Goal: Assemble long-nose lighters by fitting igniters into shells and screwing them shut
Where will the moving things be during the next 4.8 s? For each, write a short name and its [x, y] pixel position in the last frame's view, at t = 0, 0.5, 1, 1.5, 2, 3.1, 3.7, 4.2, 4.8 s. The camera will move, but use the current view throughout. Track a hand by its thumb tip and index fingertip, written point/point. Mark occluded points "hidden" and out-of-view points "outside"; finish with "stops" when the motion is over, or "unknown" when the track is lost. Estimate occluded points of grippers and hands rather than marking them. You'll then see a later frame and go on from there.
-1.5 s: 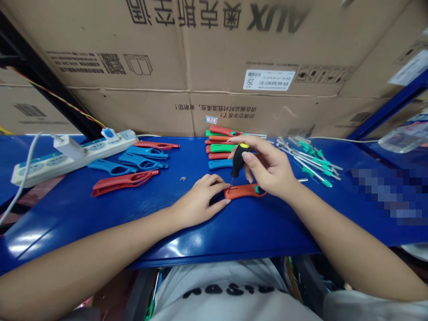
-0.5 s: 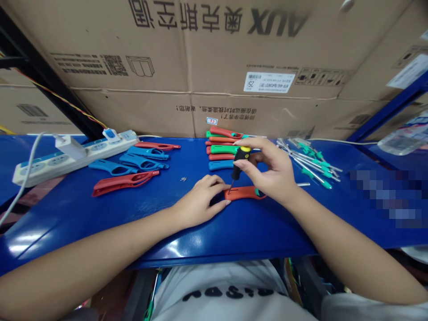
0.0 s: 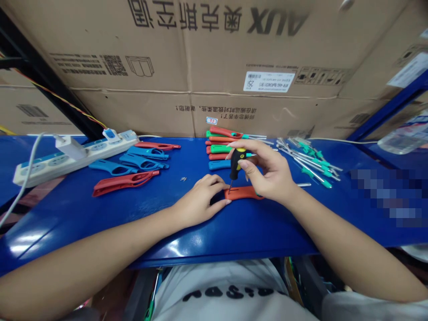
black and yellow screwdriver: [236, 163] [239, 164] [238, 167] [238, 165] [239, 164] [245, 165] [242, 165] [238, 162] [246, 167]
right hand: [241, 162]/[229, 148] [238, 163]/[233, 148] [238, 167]/[230, 154] [241, 164]/[225, 149] [243, 160]/[225, 146] [238, 164]/[235, 153] [241, 163]/[231, 149] [243, 157]/[227, 138] [234, 171]/[231, 154]

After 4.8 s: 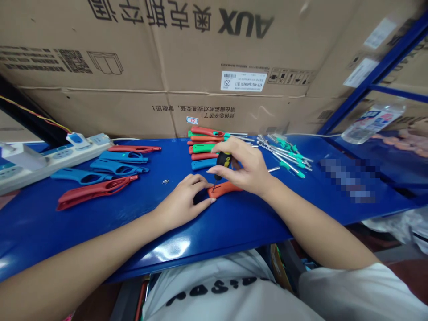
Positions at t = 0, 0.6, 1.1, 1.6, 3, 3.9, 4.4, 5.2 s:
black and yellow screwdriver: [222, 165] [218, 164] [269, 120] [280, 128] [268, 148] hidden hidden hidden
orange long-nose lighter: [228, 187] [229, 187] [231, 185] [230, 186] [213, 142] [214, 144] hidden hidden
bunch of assembled lighters: [206, 149] [206, 149] [206, 149] [206, 149] [206, 149] [226, 147] [224, 144] [223, 140]
left hand: [215, 199]/[215, 190] [216, 199]/[215, 190] [212, 198]/[215, 188] [212, 196]/[212, 184] [198, 143]/[200, 140] [212, 169]/[216, 149] [206, 161]/[212, 146] [206, 157]/[210, 141]
right hand: [210, 170]/[207, 153] [217, 160]/[204, 148] [257, 123]/[262, 115] [271, 127]/[274, 128] [265, 157]/[266, 153] [252, 157]/[254, 150] [242, 155]/[246, 157] [241, 152]/[243, 155]

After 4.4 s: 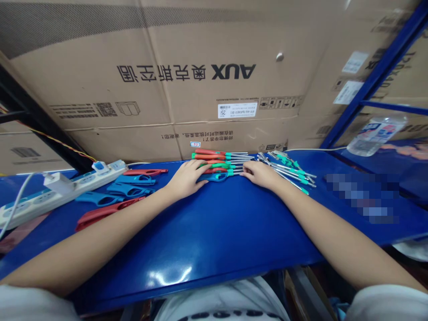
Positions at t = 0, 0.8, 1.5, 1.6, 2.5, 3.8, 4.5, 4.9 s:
left hand: [207, 181]/[213, 167] [207, 177]/[211, 162] [207, 176]/[211, 162] [208, 175]/[210, 160] [206, 174]/[217, 165] [209, 174]/[216, 163] [202, 172]/[215, 166] [210, 176]/[218, 163]
right hand: [242, 174]/[246, 176] [241, 170]/[243, 173] [241, 171]/[241, 171] [240, 171]/[240, 170] stops

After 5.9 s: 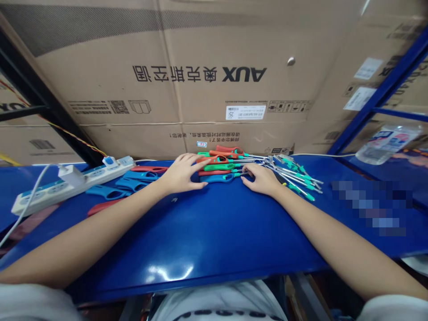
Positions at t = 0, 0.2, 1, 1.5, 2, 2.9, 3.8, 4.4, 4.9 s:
red lighter shell half: [150, 169] [151, 168] [157, 168] [168, 143] [200, 171] [225, 200] stops
red lighter shell half: [150, 170] [151, 170] [157, 170] [169, 145] [201, 174] [223, 204] stops
blue lighter shell: [142, 176] [142, 176] [142, 176] [142, 176] [142, 176] [174, 171] [143, 177] [145, 179] [147, 174]
left hand: [205, 181]/[210, 160] [179, 162]/[178, 158] [163, 174]/[161, 173] [176, 149]/[175, 152] [212, 180]/[213, 182] [171, 172]/[183, 168] [148, 175]/[153, 174] [143, 180]/[154, 181] [149, 173]/[158, 171]
right hand: [244, 178]/[244, 175] [245, 174]/[245, 173] [243, 177]/[240, 174] [244, 173]/[240, 169] [233, 181]/[229, 170] [229, 206]/[227, 199] stops

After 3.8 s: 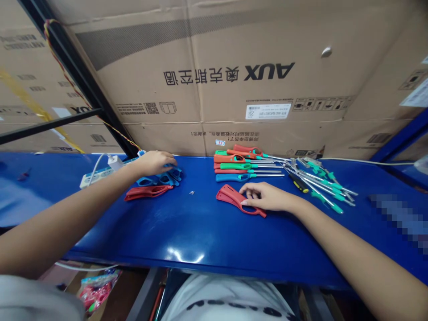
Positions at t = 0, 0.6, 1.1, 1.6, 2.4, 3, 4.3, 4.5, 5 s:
red lighter shell half: [239, 198] [239, 200] [238, 199] [239, 199] [239, 199] [236, 191] [244, 181] [248, 177] [239, 203]
red lighter shell half: [236, 202] [236, 203] [236, 202] [236, 202] [237, 202] [235, 196] [240, 190] stops
left hand: [171, 168]/[175, 168] [167, 172]/[176, 173] [172, 166]/[179, 165] [160, 171]/[168, 168] [170, 177]/[181, 168] [225, 197]/[231, 199] [225, 198]/[233, 197] stops
right hand: [241, 205]/[241, 199] [241, 205]/[241, 198] [241, 205]/[240, 198] [241, 205]/[241, 198] [242, 203]/[241, 198] [245, 209]/[248, 197] [258, 183]/[259, 184] [266, 173]/[265, 176] [252, 199]/[260, 200]

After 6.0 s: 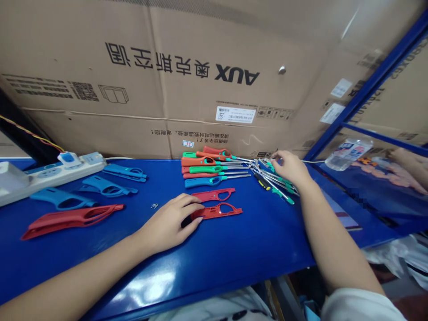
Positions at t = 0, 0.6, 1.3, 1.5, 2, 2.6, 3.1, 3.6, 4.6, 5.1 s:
red lighter shell half: [214, 211] [214, 211] [213, 211] [214, 211] [213, 211] [211, 211] [205, 215] stops
metal igniter tube with wires: hidden hidden hidden hidden [277, 172] [275, 155] [251, 173] [215, 205] [215, 211] [213, 217]
left hand: [201, 217]/[208, 211] [198, 216]/[205, 209] [197, 216]/[204, 210] [197, 216]/[204, 210] [197, 216]/[204, 211] [198, 218]/[200, 213] [197, 205]/[201, 183] [207, 212]/[209, 204] [208, 214]/[211, 210] [211, 222]/[210, 220]
right hand: [273, 160]/[272, 160] [262, 166]/[258, 161] [272, 165]/[268, 163] [274, 172]/[273, 172] [270, 176]/[273, 177] [275, 158]/[276, 158] [246, 176]/[247, 177] [219, 211]/[216, 209] [218, 213]/[213, 213] [219, 216]/[216, 218]

